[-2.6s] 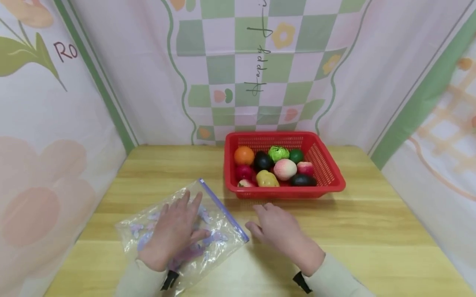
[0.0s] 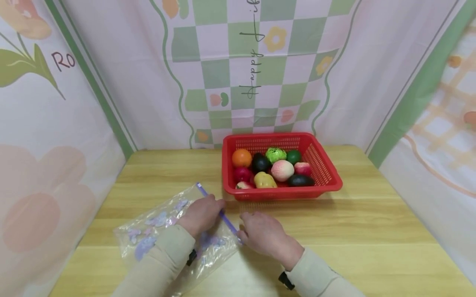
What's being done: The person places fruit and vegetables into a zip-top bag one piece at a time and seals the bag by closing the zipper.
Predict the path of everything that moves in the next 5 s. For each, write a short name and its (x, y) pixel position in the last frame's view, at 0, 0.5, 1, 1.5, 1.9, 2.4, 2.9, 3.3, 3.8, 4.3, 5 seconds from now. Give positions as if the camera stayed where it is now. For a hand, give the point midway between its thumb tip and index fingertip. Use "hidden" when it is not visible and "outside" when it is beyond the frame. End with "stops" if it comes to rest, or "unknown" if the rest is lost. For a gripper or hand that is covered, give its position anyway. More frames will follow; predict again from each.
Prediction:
clear zip-top bag with purple zipper: (181, 236) (180, 236) (179, 236) (177, 237) (179, 236) (187, 230) (192, 230) (196, 229) (203, 222) (202, 218) (199, 221)
left hand: (230, 213) (230, 215) (225, 214) (218, 212) (219, 210) (224, 208) (229, 209) (225, 208) (210, 201) (199, 199) (200, 201)
right hand: (250, 226) (249, 227) (249, 226) (245, 225) (240, 222) (227, 204) (231, 198) (235, 196) (244, 194) (247, 193) (245, 191)

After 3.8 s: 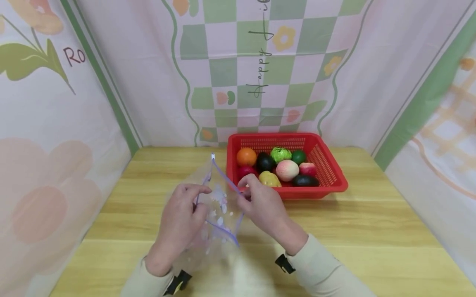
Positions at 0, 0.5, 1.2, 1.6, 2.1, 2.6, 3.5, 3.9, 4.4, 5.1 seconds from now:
clear zip-top bag with purple zipper: (208, 219) (207, 215) (204, 218) (204, 218) (202, 219) (200, 222) (198, 225) stops
left hand: (215, 199) (205, 196) (205, 198) (208, 197) stops
right hand: (249, 193) (252, 191) (251, 189) (249, 190) (265, 168) (256, 176) (254, 186) stops

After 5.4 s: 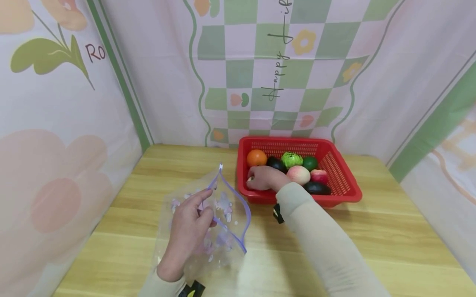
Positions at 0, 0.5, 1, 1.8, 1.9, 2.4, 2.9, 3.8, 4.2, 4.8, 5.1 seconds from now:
small cream-red fruit with green leaves: (251, 183) (254, 175) (254, 175) (239, 192) (237, 193) (232, 199) (231, 211) (229, 218) stops
right hand: (259, 182) (261, 175) (261, 173) (247, 193) (247, 194) (240, 203) (240, 213) (244, 217) (256, 182) (274, 157) (271, 166)

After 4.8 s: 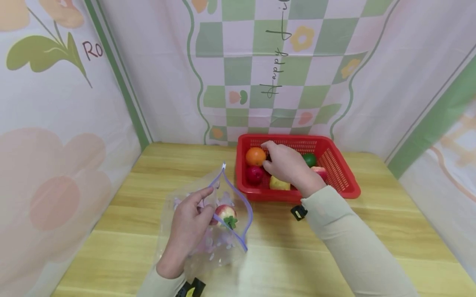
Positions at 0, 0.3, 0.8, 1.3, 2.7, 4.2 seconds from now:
dark red apple: (254, 175) (254, 175) (254, 175) (251, 175) (254, 174) (225, 192)
right hand: (273, 155) (270, 164) (266, 174) (264, 177) (263, 177) (233, 194)

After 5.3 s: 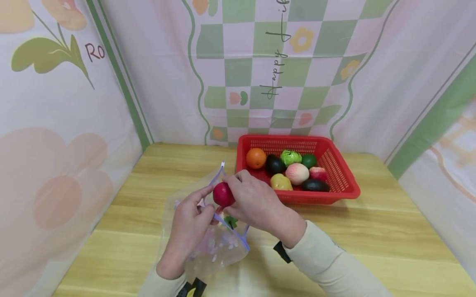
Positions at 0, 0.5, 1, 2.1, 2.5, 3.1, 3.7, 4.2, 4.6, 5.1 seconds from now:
yellow potato: (281, 182) (281, 182) (281, 182) (281, 182) (281, 182) (274, 181) (272, 181) (270, 181) stops
right hand: (233, 195) (231, 196) (230, 191) (287, 166) (288, 175) (285, 182) (284, 186) (283, 191) unknown

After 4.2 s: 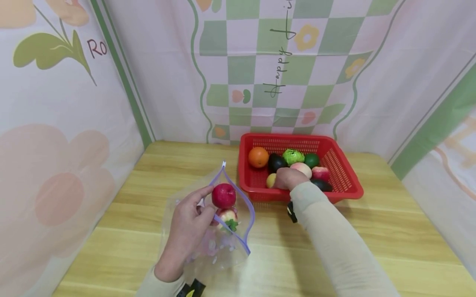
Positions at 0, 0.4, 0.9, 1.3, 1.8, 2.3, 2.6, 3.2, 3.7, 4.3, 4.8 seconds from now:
yellow potato: (273, 181) (272, 179) (271, 178) (273, 164) (252, 178) (236, 207) (233, 209) (233, 222) hidden hidden hidden

